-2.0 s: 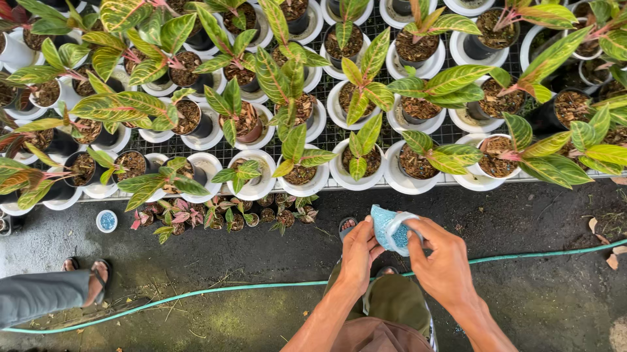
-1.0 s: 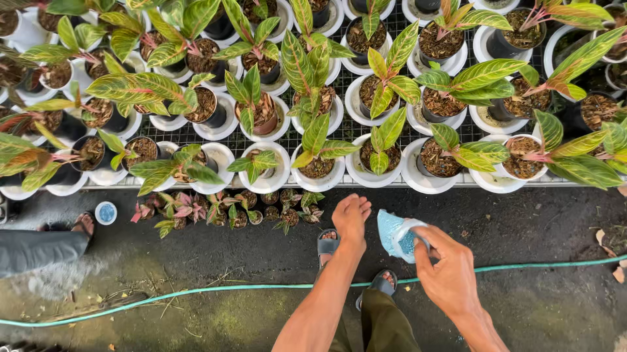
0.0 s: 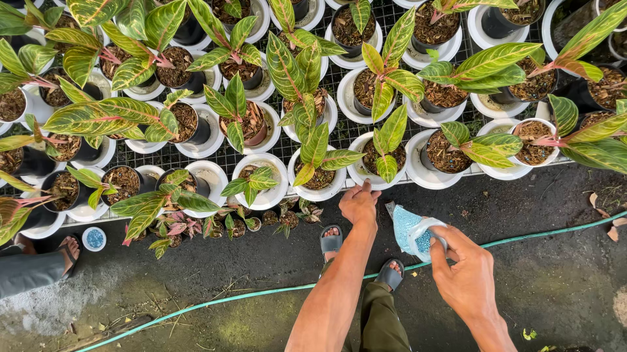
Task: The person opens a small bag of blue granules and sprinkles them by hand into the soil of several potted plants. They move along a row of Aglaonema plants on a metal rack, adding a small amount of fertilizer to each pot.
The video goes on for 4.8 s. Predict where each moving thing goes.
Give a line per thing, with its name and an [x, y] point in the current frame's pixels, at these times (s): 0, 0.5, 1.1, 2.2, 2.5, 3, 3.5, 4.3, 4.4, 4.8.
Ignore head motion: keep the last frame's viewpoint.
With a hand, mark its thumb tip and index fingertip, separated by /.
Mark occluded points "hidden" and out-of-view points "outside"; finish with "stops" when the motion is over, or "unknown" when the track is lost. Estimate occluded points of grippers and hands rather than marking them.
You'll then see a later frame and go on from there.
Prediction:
small plastic bag of blue granules: [416, 234] [421, 230] [394, 236] [397, 195] [420, 184] [422, 166] [428, 164] [414, 166] [407, 171] [351, 188]
left hand: [368, 180]/[365, 185] [366, 208]/[375, 215] [369, 198]/[403, 210] [353, 170]/[383, 178] [375, 146]/[411, 153] [384, 131]/[409, 141] [392, 131]/[411, 139] [381, 139]/[402, 144] [373, 143]/[395, 147] [322, 164]/[343, 164]
right hand: [435, 241]/[431, 227] [439, 238]/[437, 223] [412, 251]/[404, 230] [396, 225]/[404, 199] [426, 220]/[430, 207] [454, 175]/[443, 153] [437, 172]/[432, 151] [423, 170]/[421, 155] [418, 171]/[414, 157] [434, 130]/[428, 123]

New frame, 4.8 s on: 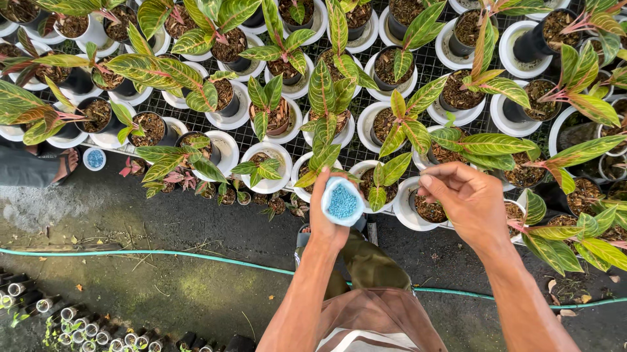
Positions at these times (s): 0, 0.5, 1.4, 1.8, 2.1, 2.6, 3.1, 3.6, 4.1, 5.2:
small plastic bag of blue granules: [342, 201] [341, 226] [372, 219] [381, 220] [384, 219] [383, 219] [382, 219] [378, 217] [360, 213] [324, 249]
left hand: [325, 173]/[342, 179] [323, 192]/[340, 202] [354, 180]/[372, 193] [361, 184]/[378, 194] [363, 184]/[379, 195] [361, 184]/[377, 194] [362, 184]/[378, 194] [358, 183]/[376, 193] [338, 183]/[354, 190] [314, 209]/[331, 224]
right hand: [426, 181]/[423, 173] [438, 149]/[439, 143] [415, 119]/[413, 115] [404, 127]/[397, 120] [410, 130]/[406, 122] [403, 127]/[400, 120] [406, 133]/[408, 120] [411, 135]/[407, 119] [441, 106]/[443, 102] [320, 268]/[320, 253]

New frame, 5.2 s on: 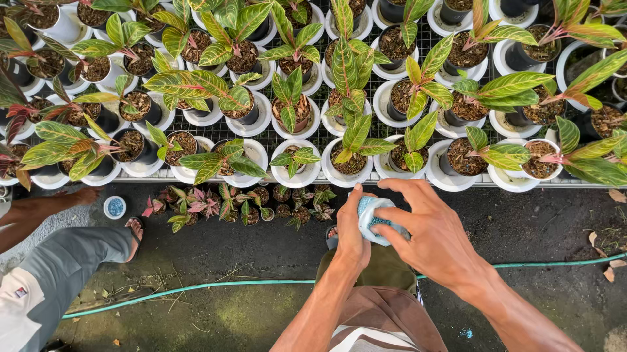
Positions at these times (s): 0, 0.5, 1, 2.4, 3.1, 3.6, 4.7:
small plastic bag of blue granules: [377, 219] [375, 223] [386, 214] [372, 221] [375, 218] [373, 216] [415, 200]
left hand: [355, 188]/[374, 199] [355, 191]/[370, 202] [365, 183]/[382, 193] [345, 193]/[363, 201] [349, 190]/[366, 199] [348, 188]/[366, 196] [397, 174]/[412, 183]
right hand: [383, 230]/[380, 216] [376, 233]/[376, 222] [385, 218]/[386, 208] [417, 105]/[418, 103] [429, 109]/[423, 109] [424, 91]/[413, 88] [428, 207]/[426, 198]

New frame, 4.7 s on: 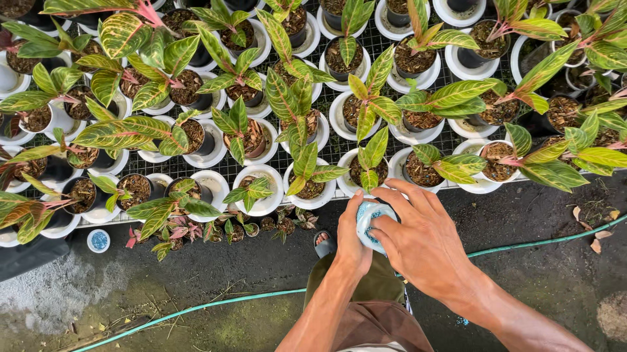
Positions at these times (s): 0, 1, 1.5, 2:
small plastic bag of blue granules: [373, 224] [385, 209] stops
left hand: [357, 194]/[373, 201] [363, 178]/[382, 187] stops
right hand: [380, 237]/[378, 227] [392, 213]/[388, 197] [386, 216]/[385, 199] [386, 218]/[384, 206]

